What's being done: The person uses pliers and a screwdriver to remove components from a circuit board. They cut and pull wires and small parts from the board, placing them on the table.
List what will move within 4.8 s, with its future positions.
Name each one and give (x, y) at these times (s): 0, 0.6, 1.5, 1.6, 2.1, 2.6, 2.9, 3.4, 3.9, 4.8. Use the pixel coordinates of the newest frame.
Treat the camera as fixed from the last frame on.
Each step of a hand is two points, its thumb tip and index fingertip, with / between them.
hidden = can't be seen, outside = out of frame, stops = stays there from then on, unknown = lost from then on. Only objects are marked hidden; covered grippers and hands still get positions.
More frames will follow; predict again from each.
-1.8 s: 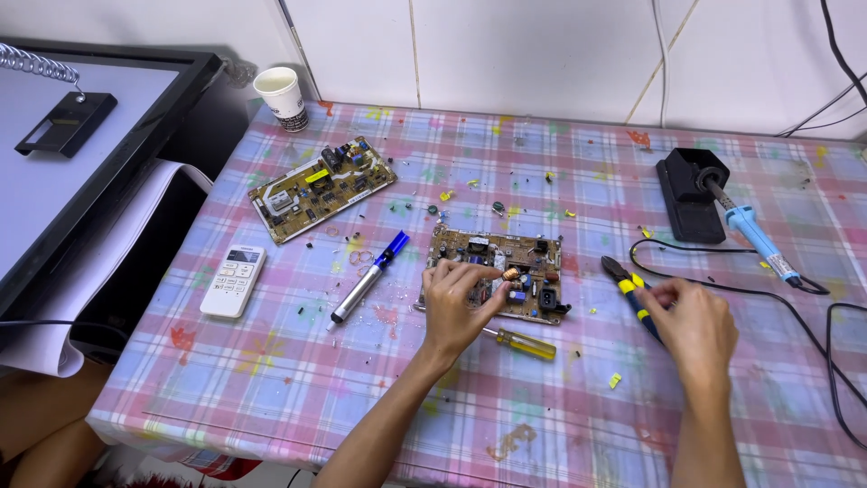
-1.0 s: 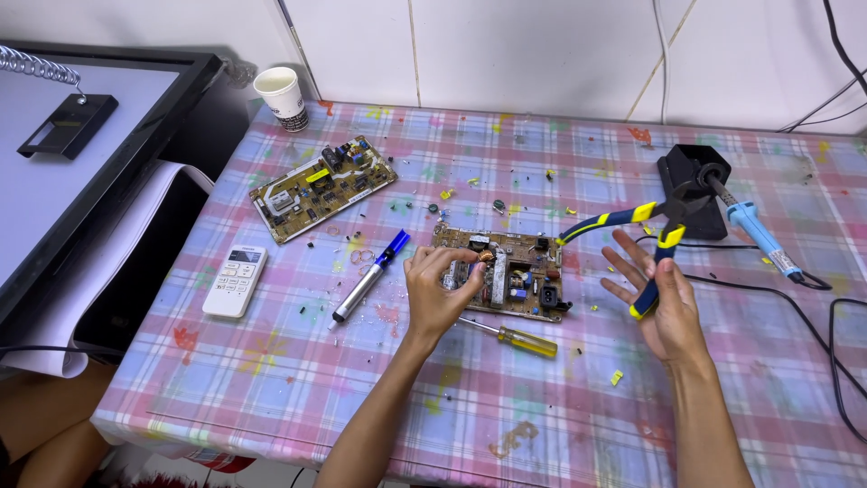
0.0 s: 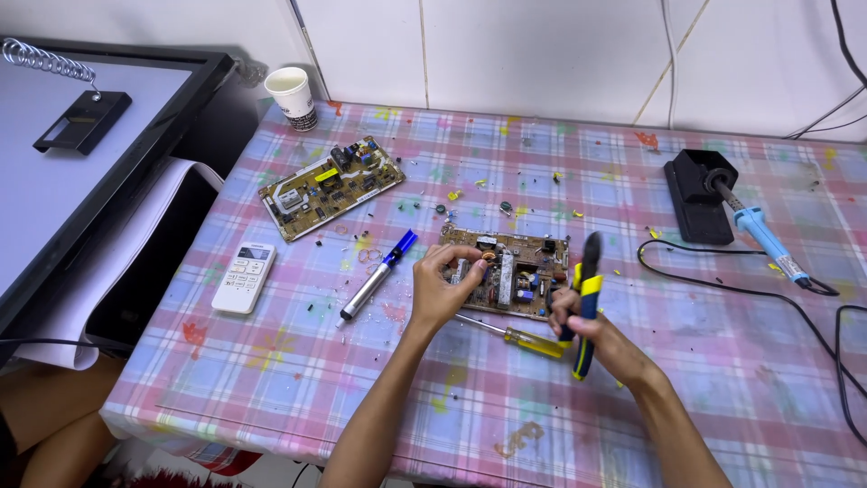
blue and yellow cutting pliers: (585, 301) (569, 303) (563, 311) (559, 312) (556, 312) (562, 255) (567, 273) (560, 285) (554, 279) (563, 293)
small copper wire coil: (488, 256) (485, 257) (484, 259) (482, 260) (483, 270) (482, 230) (485, 235) (487, 248) (481, 241) (486, 249)
left hand: (484, 263)/(482, 257) (480, 262)/(481, 257) (478, 264)/(478, 259) (474, 267)/(474, 262) (477, 274)/(477, 271) (475, 235)/(474, 231) (478, 238)/(478, 235) (481, 251)/(483, 248) (478, 246)/(478, 238) (481, 254)/(483, 249)
right hand: (570, 321)/(560, 323) (557, 330)/(536, 288) (560, 317)/(532, 305) (562, 310)/(524, 306) (558, 314)/(550, 295) (569, 248)/(560, 232) (557, 277)/(555, 261) (546, 290)/(547, 265) (545, 285)/(535, 266) (556, 294)/(542, 275)

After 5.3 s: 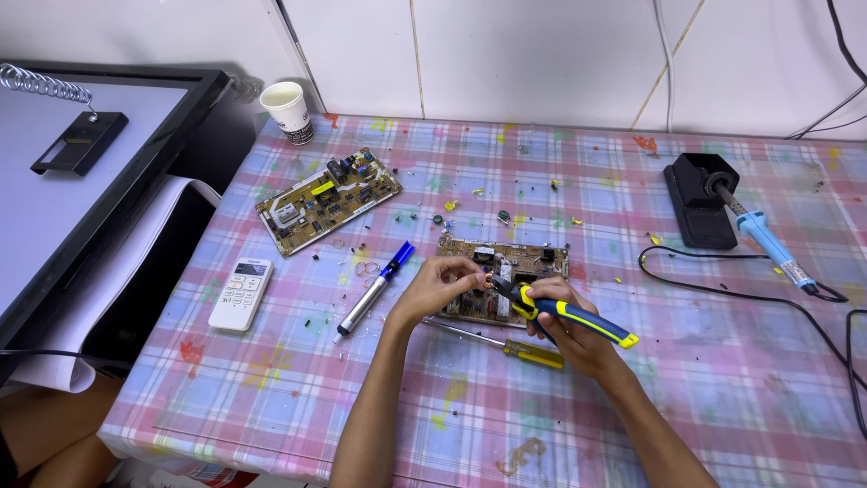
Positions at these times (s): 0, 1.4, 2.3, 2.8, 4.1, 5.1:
blue and yellow cutting pliers: (553, 310) (549, 333) (560, 322) (547, 334) (552, 338) (557, 330)
small copper wire coil: (488, 278) (489, 282) (520, 256) (502, 268) (487, 278) (492, 280)
left hand: (485, 279)/(489, 280) (486, 279)/(488, 286) (510, 270)/(501, 250) (496, 263)/(496, 261) (487, 278)/(480, 263) (487, 278)/(477, 263)
right hand: (543, 313)/(529, 295) (575, 331)/(531, 308) (583, 337)/(560, 297) (552, 349)/(534, 312) (534, 335)/(513, 302) (528, 320)/(536, 305)

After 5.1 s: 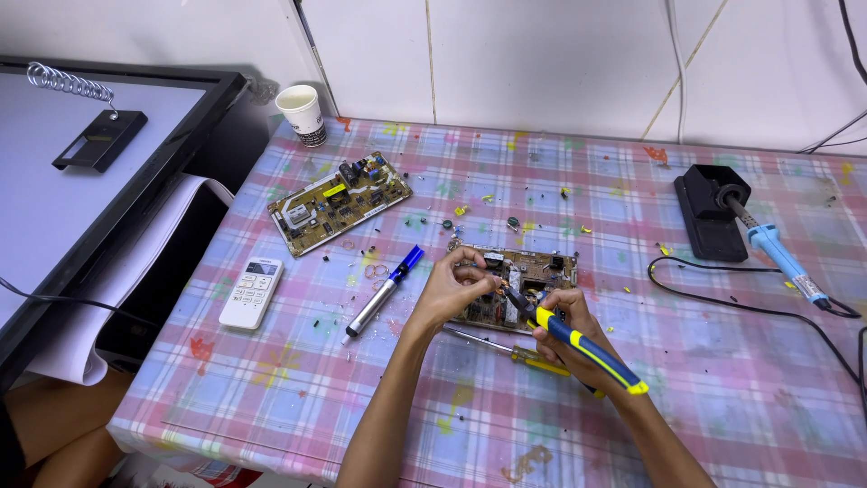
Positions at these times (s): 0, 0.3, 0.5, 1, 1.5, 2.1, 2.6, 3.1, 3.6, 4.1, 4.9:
small copper wire coil: (501, 285) (499, 284) (499, 284) (503, 289) (501, 270) (506, 274) (511, 275) (510, 277) (514, 273) stops
left hand: (497, 282)/(487, 267) (497, 280)/(485, 267) (495, 278)/(483, 267) (501, 285)/(495, 271) (495, 259)/(492, 255) (502, 273)/(504, 270) (514, 288)/(508, 270) (512, 291)/(506, 269) (515, 292)/(508, 268) (515, 291)/(509, 262) (518, 295)/(507, 254)
right hand: (537, 326)/(545, 311) (533, 332)/(535, 313) (533, 329)/(532, 308) (533, 330)/(532, 312) (541, 324)/(546, 306) (540, 325)/(543, 305) (547, 319)/(552, 302) (545, 320)/(551, 304) (536, 326)/(539, 304) (536, 333)/(533, 306) (553, 335)/(533, 286)

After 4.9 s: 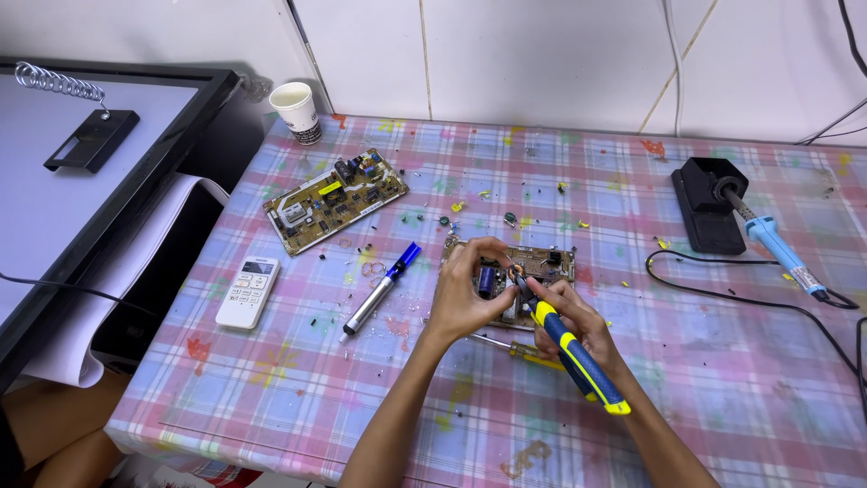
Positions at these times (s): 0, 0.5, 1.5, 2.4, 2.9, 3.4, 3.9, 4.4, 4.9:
blue and yellow cutting pliers: (564, 342) (558, 347) (595, 326) (574, 282) (570, 283) (571, 290) (650, 269) (647, 264) (648, 260)
small copper wire coil: (515, 271) (517, 279) (577, 249) (580, 214) (577, 227) (505, 174) (505, 174) (505, 174) (518, 169)
left hand: (516, 290)/(504, 249) (517, 299)/(509, 255) (595, 350)/(578, 330) (605, 353)/(552, 280) (608, 354)/(536, 295) (594, 344)/(533, 293) (567, 320)/(560, 288) (498, 185)/(489, 175) (511, 180)/(494, 166)
right hand: (551, 330)/(530, 281) (595, 315)/(529, 315) (612, 324)/(587, 297) (566, 309)/(540, 276) (574, 308)/(542, 285) (562, 305)/(542, 288) (635, 268)/(636, 259) (636, 268)/(666, 250) (633, 268)/(653, 258)

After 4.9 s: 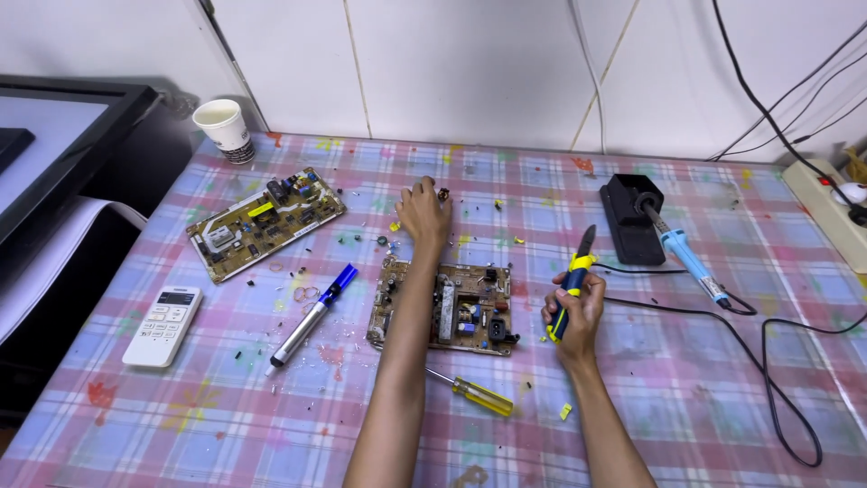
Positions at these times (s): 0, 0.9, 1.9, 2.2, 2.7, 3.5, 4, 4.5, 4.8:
blue and yellow cutting pliers: (574, 279) (572, 281) (568, 274) (536, 273) (534, 287) (525, 292) (526, 292) (497, 324) (493, 325)
small copper wire coil: (443, 194) hidden (450, 199) (436, 218) (421, 318) hidden hidden (401, 292) (403, 297)
left hand: (449, 201)/(432, 188) (438, 198)/(438, 193) (451, 203)/(438, 201) (441, 222)/(435, 216) (417, 312)/(413, 286) (420, 321)/(427, 311) (421, 325)/(433, 304) (406, 300)/(395, 268) (412, 306)/(397, 268)
right hand: (560, 288)/(579, 277) (561, 287)/(574, 280) (580, 291)/(573, 269) (536, 302)/(539, 268) (536, 294)/(522, 279) (532, 299)/(513, 284) (532, 298)/(513, 284) (496, 326)/(479, 320) (489, 328)/(473, 327)

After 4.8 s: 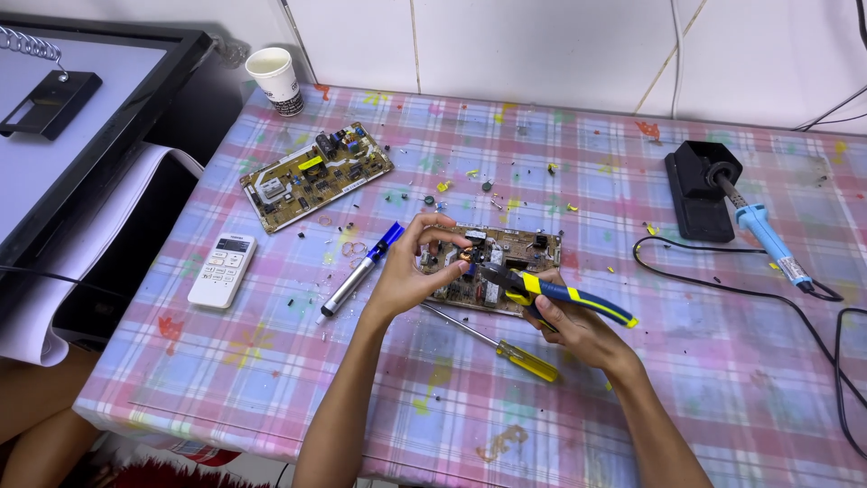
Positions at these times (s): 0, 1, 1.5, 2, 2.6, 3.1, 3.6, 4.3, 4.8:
blue and yellow cutting pliers: (546, 291) (542, 292) (543, 289) (549, 280) (559, 275) stops
small copper wire coil: (466, 255) (467, 259) (478, 264) (478, 270) (477, 275) (474, 274) (470, 273) hidden hidden
left hand: (467, 265)/(454, 227) (470, 270)/(465, 248) (476, 274)/(479, 255) (462, 255)/(457, 252) (469, 286)/(469, 267) (479, 277)/(465, 279) (477, 275)/(477, 265) (476, 287)/(459, 288) (481, 284)/(466, 285)
right hand: (542, 294)/(523, 292) (536, 295)/(525, 281) (536, 288)/(519, 282) (540, 279)/(527, 275) (544, 274)/(541, 273) stops

